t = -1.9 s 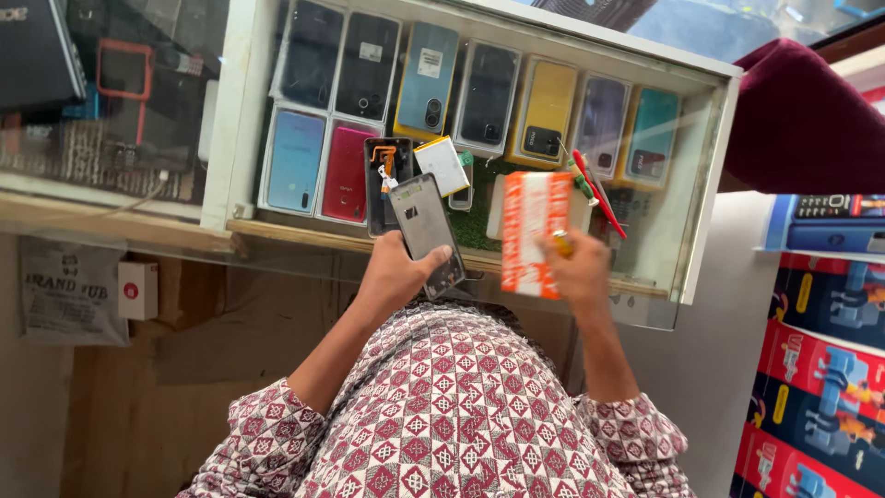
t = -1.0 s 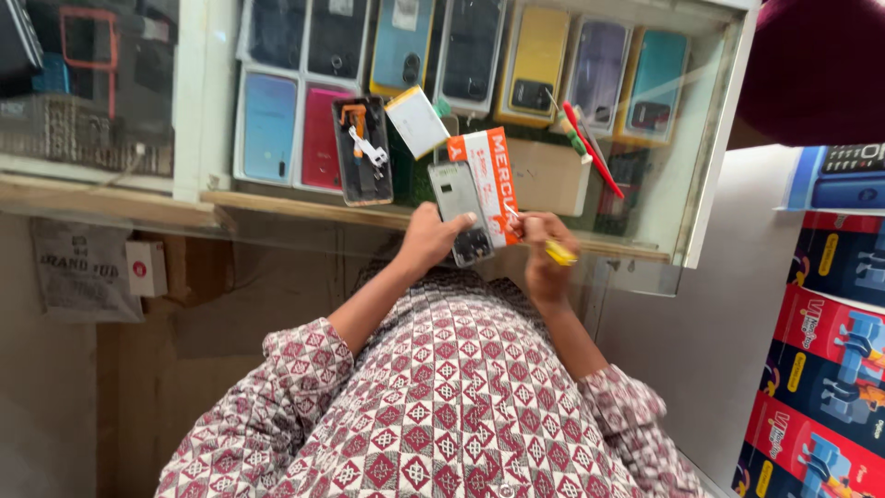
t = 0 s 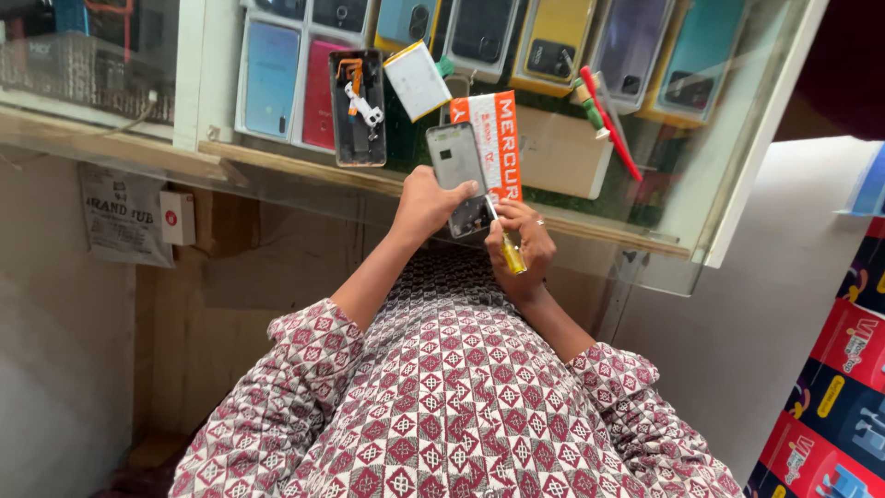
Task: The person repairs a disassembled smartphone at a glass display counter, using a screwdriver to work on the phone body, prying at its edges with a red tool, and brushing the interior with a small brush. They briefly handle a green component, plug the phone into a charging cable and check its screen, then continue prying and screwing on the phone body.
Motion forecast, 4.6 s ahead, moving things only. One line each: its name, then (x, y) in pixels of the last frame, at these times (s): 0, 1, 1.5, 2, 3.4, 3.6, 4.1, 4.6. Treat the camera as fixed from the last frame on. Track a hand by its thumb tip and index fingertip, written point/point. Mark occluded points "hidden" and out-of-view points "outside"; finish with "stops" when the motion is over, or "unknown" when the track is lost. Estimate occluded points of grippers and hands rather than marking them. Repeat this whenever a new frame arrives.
yellow-handled screwdriver: (506, 243) (503, 231) (501, 228) (499, 230) (500, 214) (494, 205) (498, 219) (492, 200)
right hand: (495, 221)/(500, 220) (490, 206)/(496, 204) (493, 205)/(497, 204) (487, 201)/(488, 207) (486, 187)/(490, 191) (485, 184)/(490, 186) (487, 182)/(490, 180) (485, 179)/(490, 176)

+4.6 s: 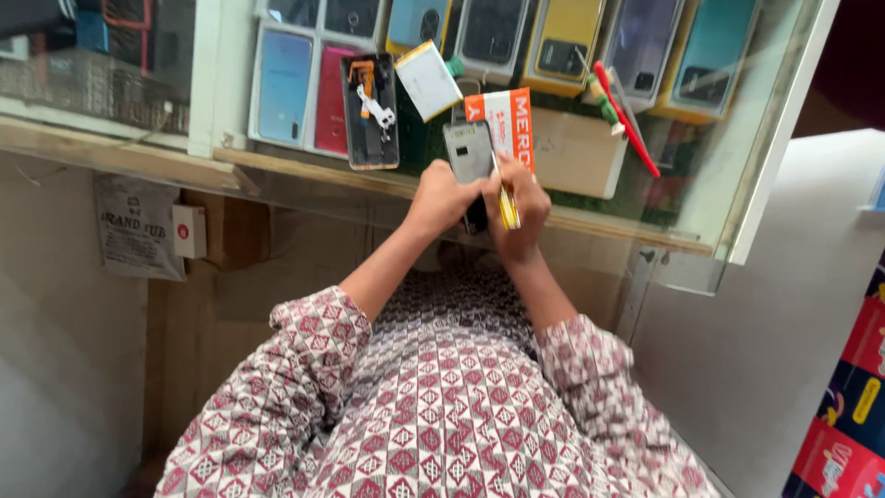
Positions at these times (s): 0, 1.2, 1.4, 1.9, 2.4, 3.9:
yellow-handled screwdriver: (505, 202) (511, 225) (507, 217) (505, 208) (510, 225) (514, 206)

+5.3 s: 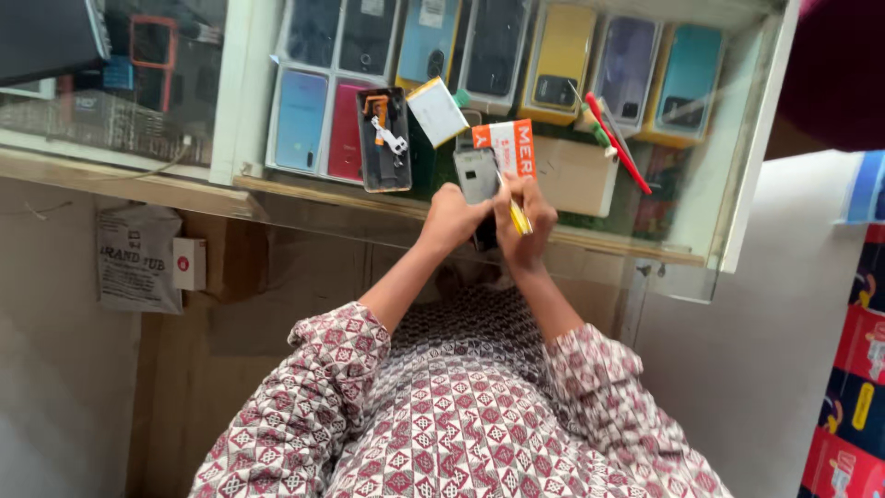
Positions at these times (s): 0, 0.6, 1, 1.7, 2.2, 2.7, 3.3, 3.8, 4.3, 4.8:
yellow-handled screwdriver: (516, 210) (513, 193) (516, 204) (515, 203) (511, 193) (516, 213) (526, 273) (526, 287) (525, 273) (528, 264)
right hand: (504, 176)/(506, 183) (498, 170)/(505, 171) (500, 172)/(505, 177) (503, 168)/(507, 170) (496, 173)/(501, 177) (501, 191)/(510, 186) (518, 261)/(518, 238) (517, 265)/(515, 245) (521, 256)/(517, 237) (521, 247)/(516, 233)

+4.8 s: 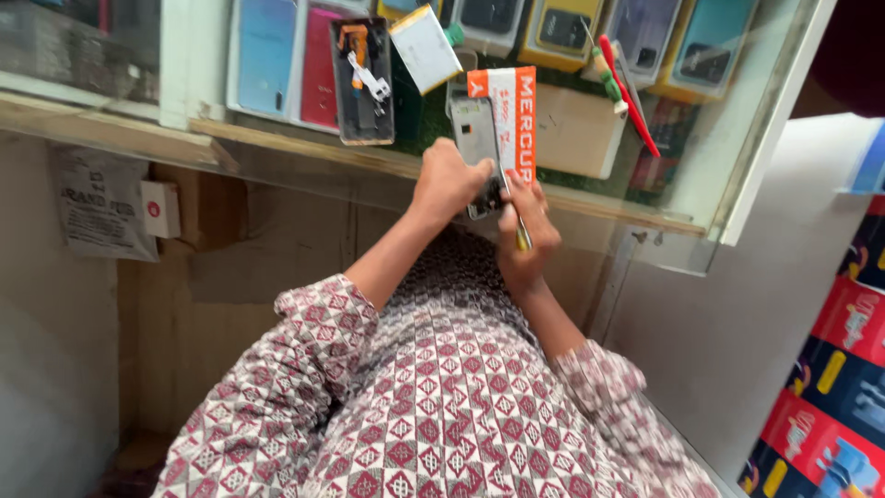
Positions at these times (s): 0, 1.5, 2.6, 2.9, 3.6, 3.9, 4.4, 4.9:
gray smartphone body frame: (477, 155) (475, 154) (474, 149) (475, 148) (471, 147) (469, 144) stops
yellow-handled screwdriver: (520, 228) (517, 221) (509, 160) (507, 163) (507, 160) (507, 152) (499, 152) (501, 148)
right hand: (514, 210)/(509, 194) (511, 190)/(504, 172) (503, 151)/(501, 131) (502, 151)/(499, 134) (493, 140)/(491, 126) (497, 132)/(492, 121) (490, 130)/(486, 116) (491, 129)/(487, 107)

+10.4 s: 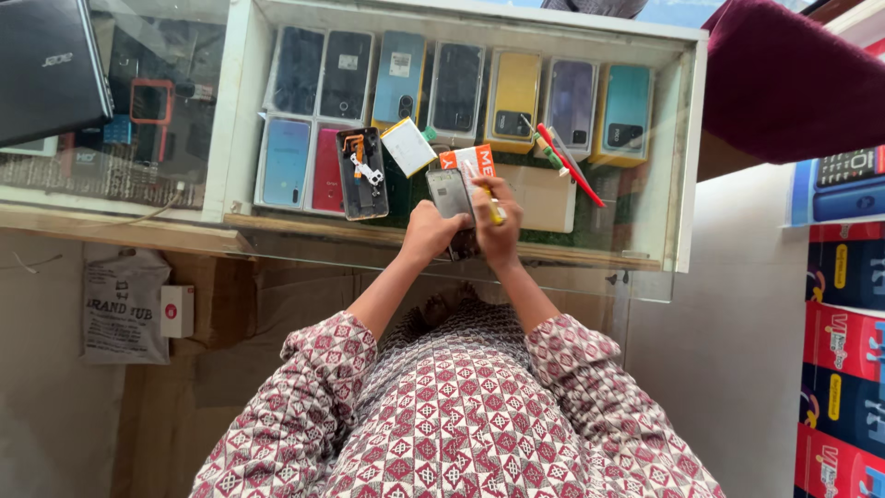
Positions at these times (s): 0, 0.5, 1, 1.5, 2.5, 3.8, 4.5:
gray smartphone body frame: (452, 210) (461, 224) (489, 240) (504, 249) (445, 229) (447, 199) (473, 208)
yellow-handled screwdriver: (494, 209) (545, 201) hidden hidden (541, 198) stops
red toothbrush: (570, 166) (570, 166) (570, 166) (570, 166) (565, 164) (501, 221) (549, 172)
left hand: (478, 212)/(454, 212) (479, 224)/(470, 222) (502, 247)/(487, 246) (519, 251)/(501, 258) (461, 235)/(465, 231) (463, 204)/(471, 202) (487, 215)/(482, 217)
right hand: (475, 175)/(471, 170) (527, 204)/(550, 213) (498, 180)/(497, 180) (505, 190)/(519, 189) (563, 196)/(578, 202) (517, 224)/(516, 231) (561, 176)/(555, 199)

